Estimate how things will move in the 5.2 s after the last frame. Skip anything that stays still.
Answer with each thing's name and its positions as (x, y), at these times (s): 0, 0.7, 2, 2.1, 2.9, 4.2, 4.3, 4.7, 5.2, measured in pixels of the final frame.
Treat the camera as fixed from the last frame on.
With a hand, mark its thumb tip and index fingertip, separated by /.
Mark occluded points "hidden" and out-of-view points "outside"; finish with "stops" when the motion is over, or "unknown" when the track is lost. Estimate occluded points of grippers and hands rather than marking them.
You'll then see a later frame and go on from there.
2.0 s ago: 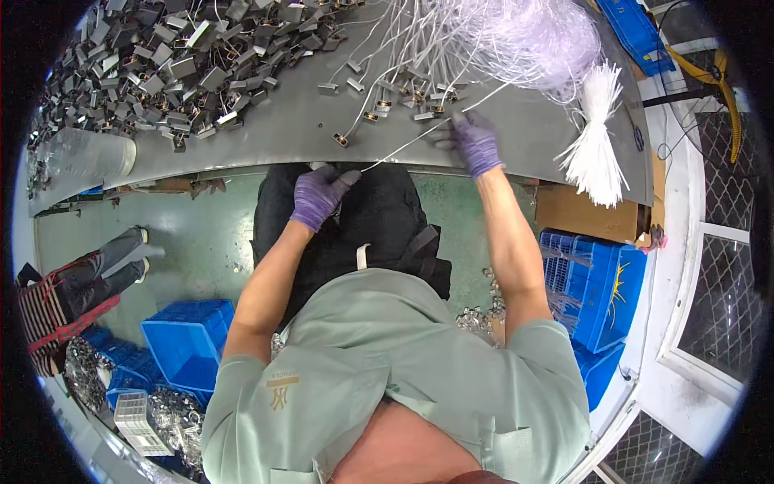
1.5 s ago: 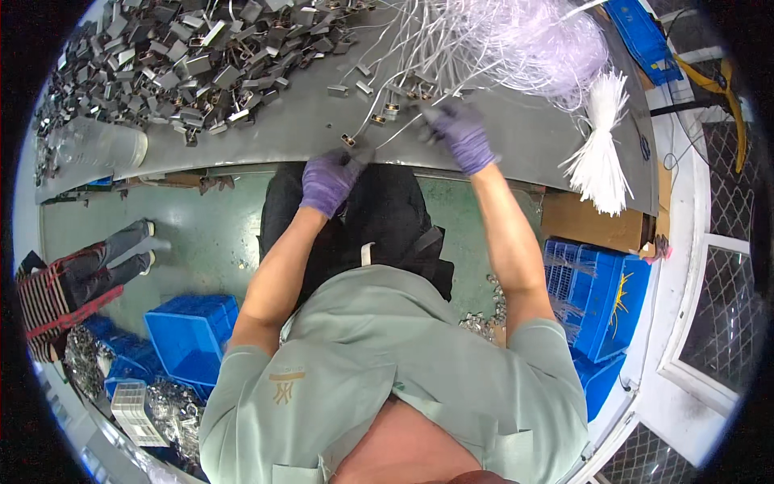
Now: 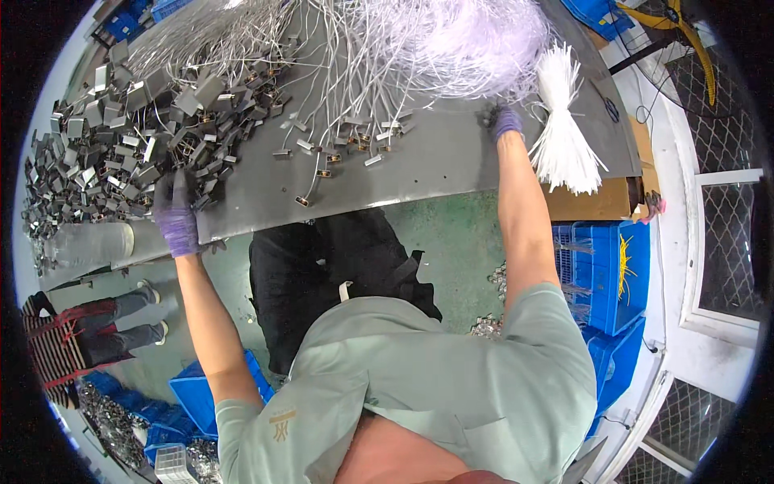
bundle of sleeved wires with metal clips: (348, 91) (348, 91) (348, 91) (348, 91) (348, 91) (348, 91) (348, 91) (348, 91) (326, 114)
thin wire with metal clip: hidden (174, 251) (236, 298) (237, 297) (243, 279) (258, 232) (260, 204) hidden hidden
left hand: (182, 172)/(180, 170) (195, 274)/(177, 253) (271, 386)/(279, 394) (270, 385)/(277, 393) (250, 340)/(256, 352) (221, 265)/(240, 262) (229, 237)/(244, 232) (282, 140)/(269, 133) (322, 107)/(297, 121)
right hand: (495, 97)/(491, 105) (470, 107)/(471, 111) (195, 187)/(196, 186) (197, 184)/(198, 184) (217, 253)/(226, 250) (242, 259)/(249, 258) (250, 222)/(259, 222) (379, 95)/(385, 92) (335, 115)/(351, 114)

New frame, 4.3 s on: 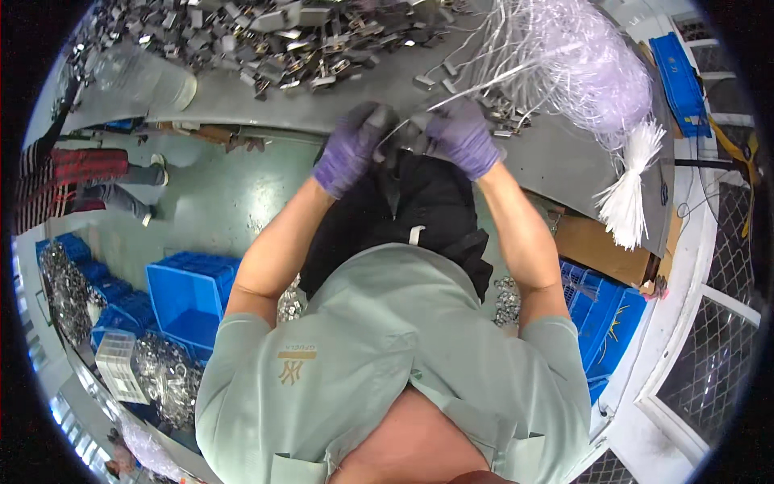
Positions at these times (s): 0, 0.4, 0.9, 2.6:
bundle of sleeved wires with metal clips: (508, 63) (508, 63) (498, 77) (612, 44)
left hand: (387, 113)/(390, 120) (458, 71)/(444, 57) (501, 71)/(463, 65) (632, 62)/outside
right hand: (418, 114)/(420, 121) (544, 95)/(545, 95) (499, 84)/(506, 91) (637, 12)/(640, 1)

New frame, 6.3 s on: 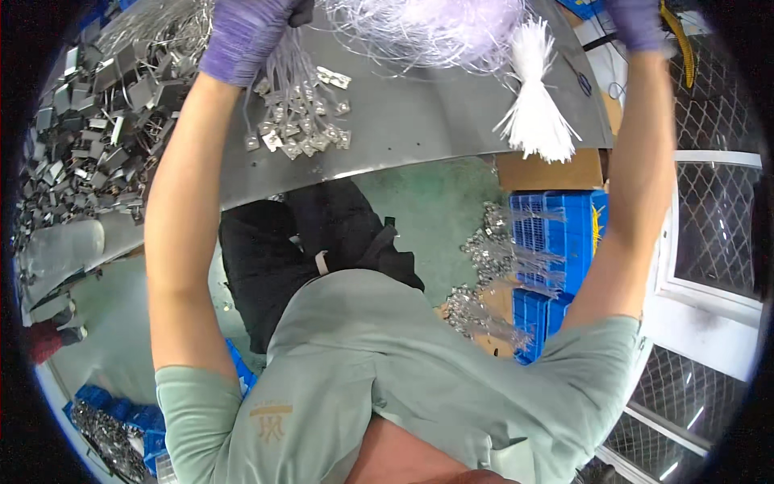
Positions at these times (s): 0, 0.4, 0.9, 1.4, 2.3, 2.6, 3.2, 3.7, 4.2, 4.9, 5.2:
bundle of sleeved wires with metal clips: (285, 67) (299, 49) outside outside outside outside outside outside outside outside outside
left hand: outside outside outside outside outside outside outside outside outside outside (198, 6)/outside
right hand: outside (527, 122)/(535, 134) outside outside/(429, 4) outside outside outside outside outside outside (336, 2)/outside

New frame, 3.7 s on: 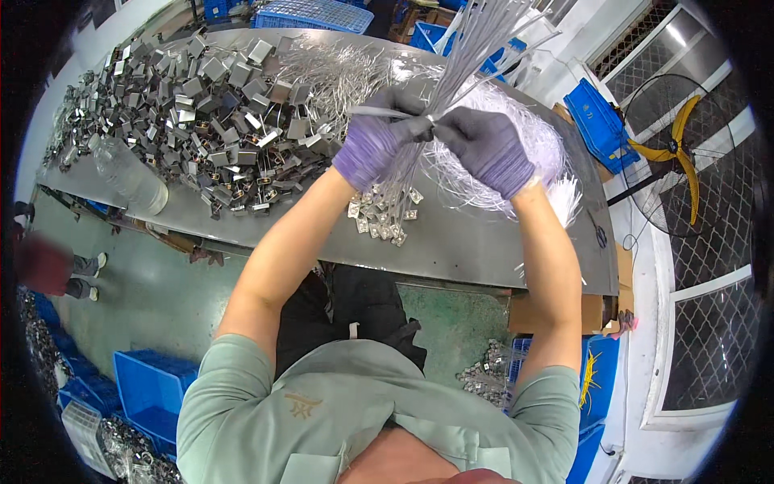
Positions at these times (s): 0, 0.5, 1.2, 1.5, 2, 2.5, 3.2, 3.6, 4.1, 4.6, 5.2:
bundle of sleeved wires with metal clips: (429, 121) (425, 114) (427, 116) (419, 121) (425, 141) (438, 130) (432, 118) (439, 117) (433, 129) (476, 249) (514, 393)
white tie strip: (417, 117) (413, 123) (427, 114) (415, 122) (422, 141) (438, 144) (422, 129) (424, 125) (432, 127) hidden hidden
left hand: (425, 128)/(421, 106) (424, 129)/(416, 101) (415, 122)/(413, 113) (371, 102)/(400, 111) (408, 112)/(400, 136) (437, 154)/(438, 137) (427, 133)/(420, 106) (424, 129)/(422, 122) (406, 131)/(408, 132) (384, 205)/(385, 197) (354, 268)/(355, 266)
right hand: (440, 131)/(442, 124) (435, 122)/(431, 110) (442, 118)/(441, 114) (447, 146)/(444, 139) (440, 171)/(445, 161) (457, 147)/(435, 122) (459, 138)/(453, 118) (443, 126)/(436, 116) (455, 134)/(456, 121) (585, 190)/(578, 198) (515, 389)/(517, 390)

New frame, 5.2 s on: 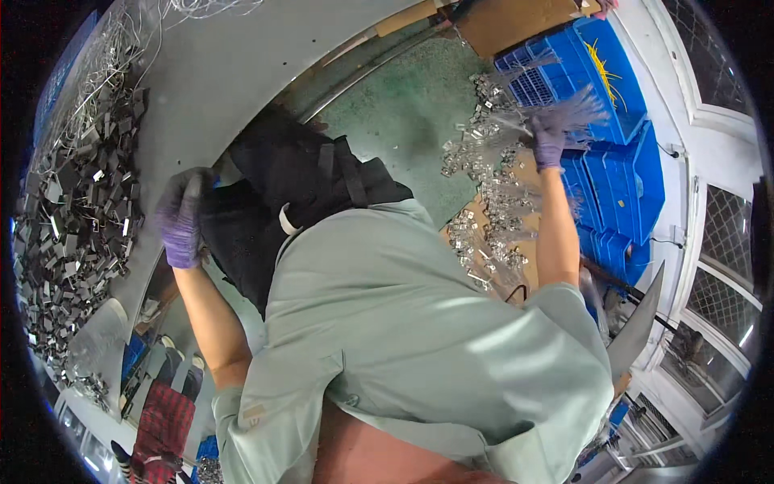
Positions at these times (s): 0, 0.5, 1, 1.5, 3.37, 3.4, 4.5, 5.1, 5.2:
bundle of sleeved wires with metal clips: (532, 123) (506, 118) hidden hidden hidden hidden hidden hidden hidden
thin wire with metal clip: hidden hidden hidden hidden hidden hidden (141, 155) (174, 220) (176, 219)
clear plastic sleeve tubing: hidden hidden hidden hidden (140, 76) (144, 83) (158, 68) (136, 82) (138, 78)
left hand: (195, 180)/(200, 174) (220, 215)/(218, 211) (212, 275)/(213, 273) (215, 284)/(216, 283) (154, 126)/(170, 106) (149, 135)/(164, 115) (171, 201)/(174, 191) (244, 322)/(253, 334) (247, 323)/(257, 337)
right hand: (529, 117)/(533, 117) (477, 107)/(475, 104) outside outside (192, 122)/(201, 125) (191, 105)/(201, 105) (153, 124)/(158, 127) (129, 129)/(131, 127) (131, 124)/(134, 121)

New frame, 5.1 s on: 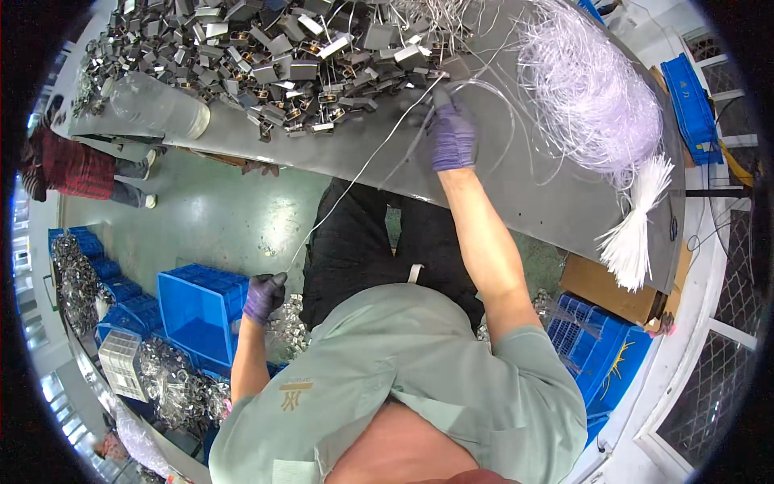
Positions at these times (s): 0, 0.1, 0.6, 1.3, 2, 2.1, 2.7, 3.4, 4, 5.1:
thin wire with metal clip: (357, 177) (356, 177) (358, 181) (399, 176) (407, 151) (397, 155) (413, 147) (432, 142) (426, 142) (509, 156)
clear plastic sleeve tubing: (478, 85) (479, 84) (488, 90) (513, 92) (504, 90) (491, 99) (464, 93) (514, 91) (478, 101) (542, 143)
left hand: (283, 276)/(277, 291) (281, 279)/(274, 293) (276, 287)/(270, 300) (306, 253)/(297, 270) (367, 202)/(369, 193) (366, 192)/(369, 187) (384, 190)/(385, 190) (378, 190)/(382, 189) (382, 185)/(383, 204) (431, 47)/(447, 65)
right hand: (432, 93)/(428, 88) (435, 93)/(431, 87) (454, 93)/(443, 91) (491, 93)/(488, 93) (464, 106)/(465, 104) (449, 116)/(454, 114) (404, 161)/(404, 160) (480, 105)/(479, 116) (432, 134)/(437, 144) (556, 112)/(539, 114)

